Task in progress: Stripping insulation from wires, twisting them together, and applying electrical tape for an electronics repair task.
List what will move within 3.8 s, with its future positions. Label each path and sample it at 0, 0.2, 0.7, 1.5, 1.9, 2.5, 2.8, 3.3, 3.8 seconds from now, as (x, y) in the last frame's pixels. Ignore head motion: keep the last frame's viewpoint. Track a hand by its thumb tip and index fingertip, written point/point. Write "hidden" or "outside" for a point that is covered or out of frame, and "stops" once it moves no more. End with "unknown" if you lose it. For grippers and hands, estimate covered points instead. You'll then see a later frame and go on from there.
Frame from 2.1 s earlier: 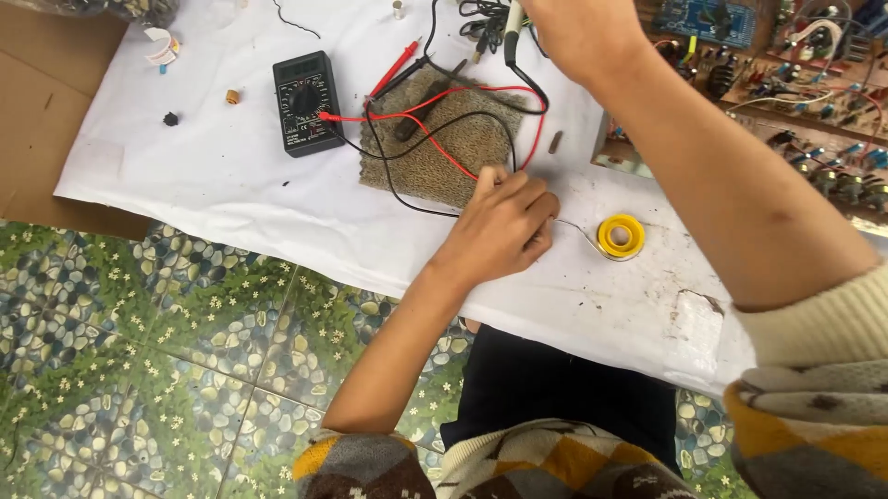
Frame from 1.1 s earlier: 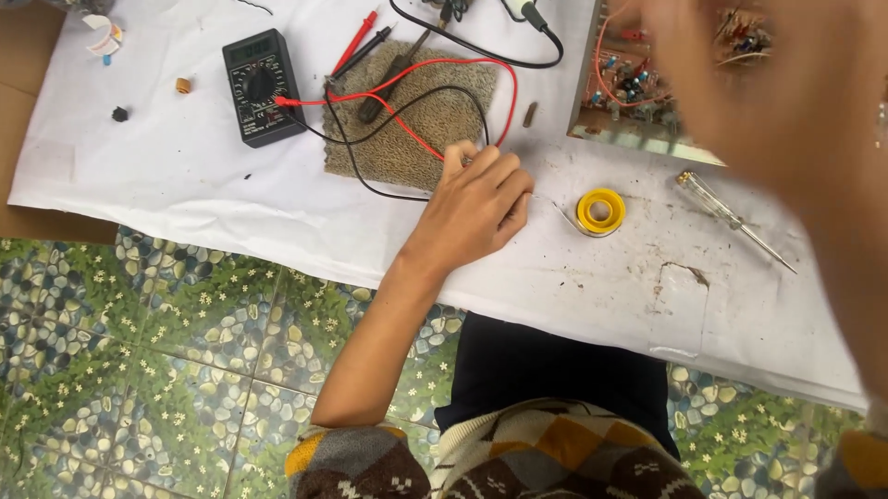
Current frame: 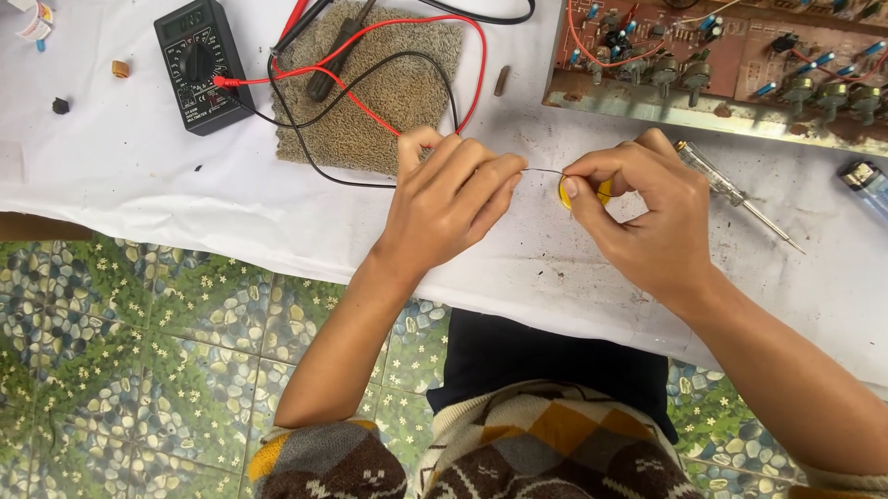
yellow solder spool: (583, 190) (584, 191) (577, 181) (591, 176) (598, 172) (574, 233) stops
thin black wire: (522, 171) (533, 181) (538, 197) (491, 118) (447, 87) (633, 159) (594, 216) (680, 160) (562, 319)
left hand: (515, 166)/(522, 162) (521, 179)/(534, 168) (522, 189)/(538, 186) (485, 129)/(483, 115) (453, 92)/(448, 94) (607, 144)/(600, 160) (689, 189)/(670, 198) (676, 171)/(669, 158) (673, 219)/(671, 223)
right hand: (571, 183)/(568, 180) (569, 185)/(567, 186) (559, 205)/(557, 201) (589, 175)/(593, 147) (581, 202)/(588, 139) (675, 181)/(717, 147) (685, 205)/(720, 167) (697, 160)/(746, 126) (708, 185)/(710, 182)

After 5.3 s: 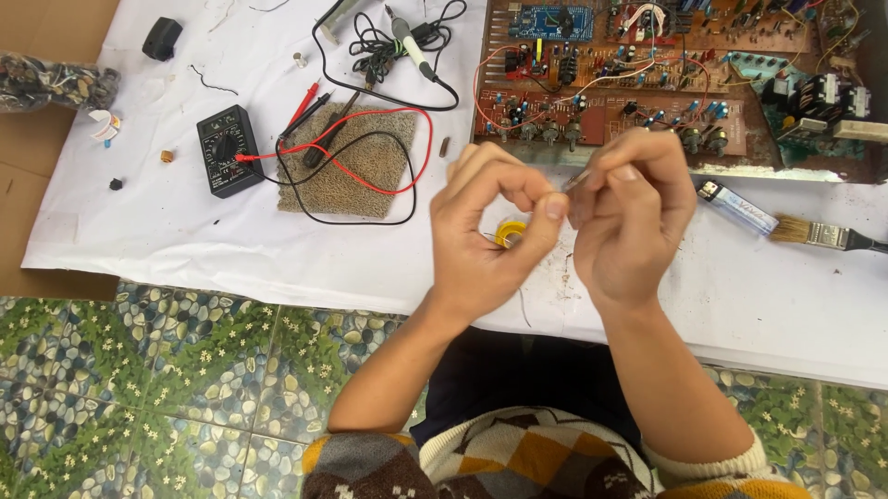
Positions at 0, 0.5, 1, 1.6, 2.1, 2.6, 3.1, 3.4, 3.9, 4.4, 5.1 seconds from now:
thin black wire: (506, 249) (464, 200) (467, 204) (462, 209) (643, 190) (729, 251) (643, 77) (661, 67) (712, 97) (779, 164) (711, 226)
left hand: (557, 203)/(546, 205) (488, 187)/(480, 189) (498, 186)/(490, 190) (515, 186)/(502, 184) (598, 224)/(598, 214) (665, 263)/(687, 250) (580, 62)/(590, 40) (643, 35)/(656, 2) (723, 35)/(738, 11) (745, 143)/(756, 130) (718, 280)/(734, 193)
right hand: (613, 172)/(605, 157) (529, 177)/(523, 160) (564, 157)/(567, 151) (551, 163)/(543, 152) (728, 153)/(724, 149) outside/(882, 195) (701, 137)/(700, 132) (664, 138)/(667, 136) (709, 150)/(704, 118) (813, 192)/(796, 195) (741, 244)/(747, 233)

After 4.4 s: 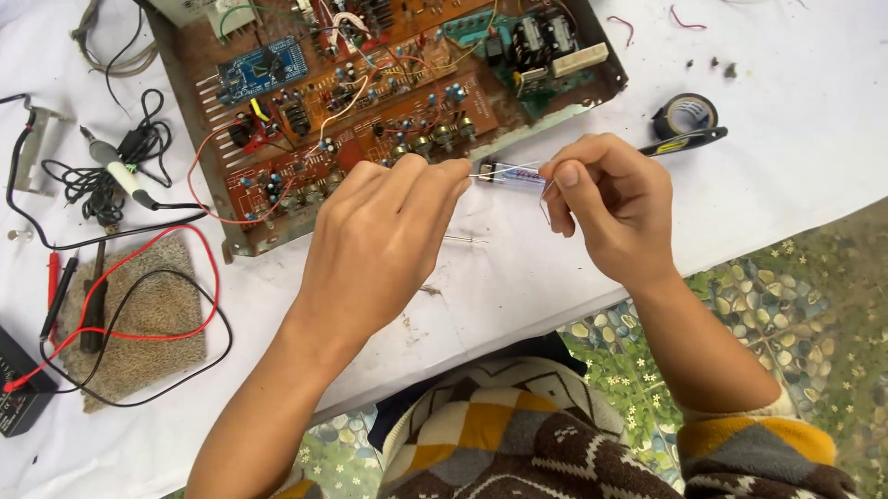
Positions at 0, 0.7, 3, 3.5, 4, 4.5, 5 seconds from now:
thin black wire: (511, 171) (496, 244) (466, 210) (462, 198) (417, 197) (371, 261) (372, 278)
short red wire: (685, 22) (685, 22) (685, 22) (591, 80) (466, 157) (448, 227) (459, 265)
left hand: (459, 180)/(457, 168) (520, 308)/(487, 220) (464, 212)/(474, 207) (460, 202)/(461, 202) (418, 204)/(411, 188) (406, 237)/(399, 224) (409, 253)/(402, 241)
right hand: (561, 168)/(552, 176) (532, 244)/(528, 238) unknown

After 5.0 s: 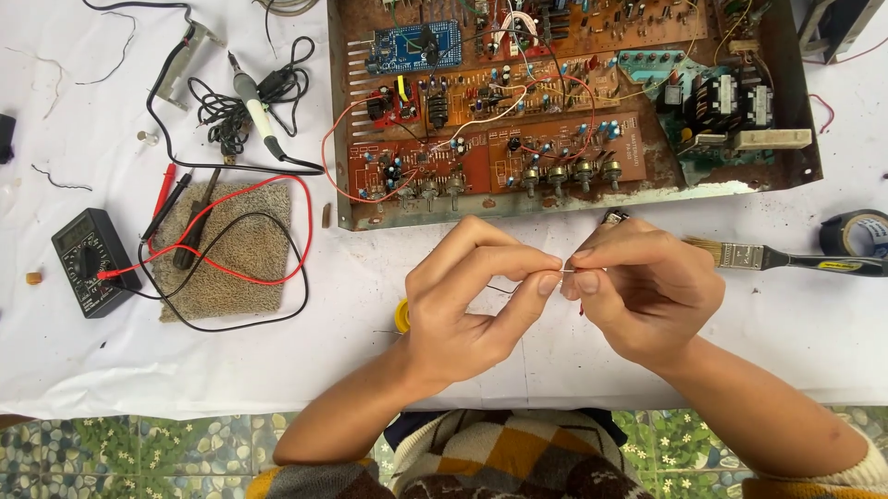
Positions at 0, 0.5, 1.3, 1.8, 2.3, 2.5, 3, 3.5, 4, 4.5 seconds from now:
thin black wire: (501, 290) (500, 290) (503, 287) (504, 287) (509, 287) (515, 291) (512, 292) (510, 296) (527, 265) (507, 265)
short red wire: (580, 298) (579, 304) (577, 304) (575, 305) (573, 303) (571, 304) (571, 305) (568, 306) (561, 257) (542, 254)
left hand: (547, 276)/(549, 264) (546, 276)/(546, 263) (545, 274)/(548, 262) (547, 274)/(548, 264) (549, 274)/(551, 268) (551, 277)/(552, 271) (549, 277)/(550, 271) (550, 276)/(550, 270) (547, 265)/(546, 249) (534, 254)/(533, 245)
right hand: (573, 279)/(586, 262) (572, 278)/(586, 260) (574, 273)/(587, 259) (574, 271)/(586, 257) (573, 272)/(586, 259) (574, 274)/(586, 261) (573, 274)/(585, 262) (570, 280)/(586, 267) (565, 260)/(575, 240) (554, 253)/(565, 231)

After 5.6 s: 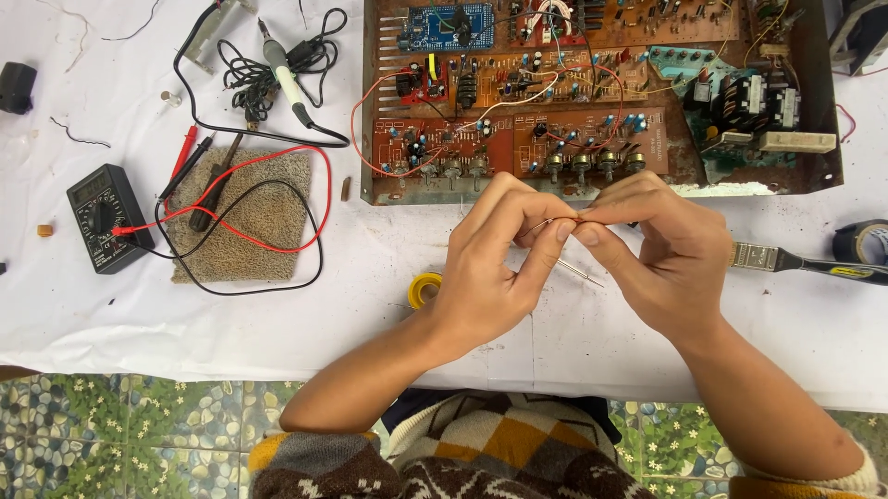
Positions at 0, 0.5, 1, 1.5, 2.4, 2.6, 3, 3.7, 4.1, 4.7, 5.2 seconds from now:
thin black wire: (538, 226) (541, 240) (533, 265) (577, 252) hidden hidden hidden (638, 320) (638, 321) (613, 328) (601, 316)
short red wire: (580, 223) (583, 235) (605, 270) (592, 265) (584, 262) (584, 258) (580, 256) (648, 297) (646, 283) (648, 271) (630, 277)
black electrical tape roll: (864, 244) (864, 244) (864, 244) (864, 244) (864, 244) (864, 244) (864, 244) (864, 244) (870, 217) (720, 262) (688, 249)
left hand: (566, 227)/(570, 216) (575, 238)/(583, 223) (588, 249)/(607, 226) (569, 244)/(600, 234) (565, 254)/(575, 240) (565, 255)/(576, 245) (562, 244)/(571, 233) (626, 279)/(635, 275) (627, 263)/(623, 262) (621, 251)/(625, 246) (614, 257)/(623, 251)
right hand: (577, 237)/(590, 223) (592, 240)/(589, 232) (628, 237)/(620, 232) (596, 242)/(595, 237) (582, 250)/(599, 247) (579, 244)/(596, 245) (569, 249)/(586, 245) outside (846, 235)/outside (722, 294)/(718, 209) (649, 305)/(691, 226)

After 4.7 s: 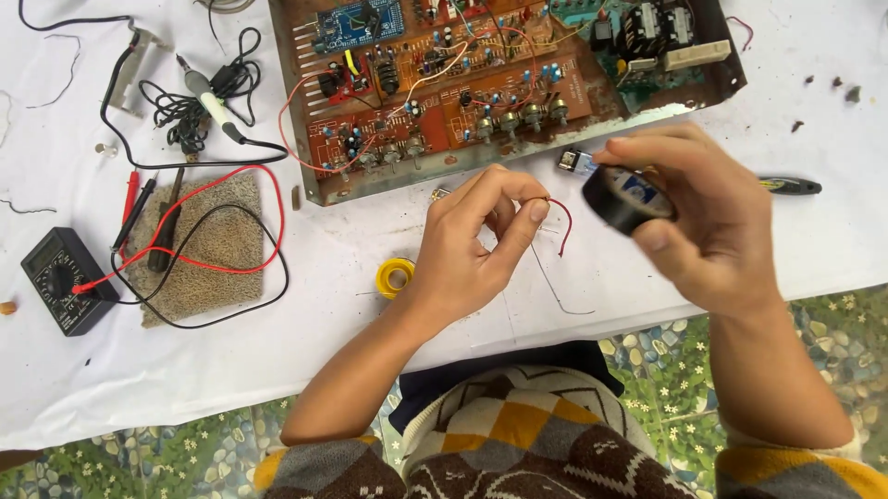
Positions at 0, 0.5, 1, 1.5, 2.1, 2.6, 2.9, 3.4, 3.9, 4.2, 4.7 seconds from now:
thin black wire: (549, 283) (534, 273) (522, 284) hidden hidden (529, 305) (530, 310) (529, 322) (534, 285) (540, 297) (526, 297)
short red wire: (568, 222) (551, 231) (540, 236) (548, 235) (524, 249) (551, 250) (557, 259) (550, 259) (554, 235) (563, 254) (557, 269)
black electrical tape roll: (629, 198) (603, 194) (602, 197) (592, 201) (591, 211) (596, 206) (621, 221) (642, 232) (655, 240) (631, 243) (622, 236)
left hand: (541, 210)/(542, 204) (534, 216)/(538, 208) (530, 230)/(528, 223) (545, 228)/(541, 216) (545, 233)/(539, 225) (549, 250)/(543, 241) (553, 256)/(547, 250) (547, 250)/(538, 244) (552, 231)/(550, 222) (556, 242)/(558, 232) (562, 249)/(566, 241)
right hand: (636, 227)/(617, 151) (584, 255)/(598, 173) (589, 247)/(613, 181) (558, 260)/(599, 227) (554, 262)/(594, 239) (564, 256)/(604, 230) (581, 252)/(632, 244) (593, 240)/(587, 213) (600, 236)/(618, 218) (600, 253)/(625, 209) (586, 242)/(617, 214)

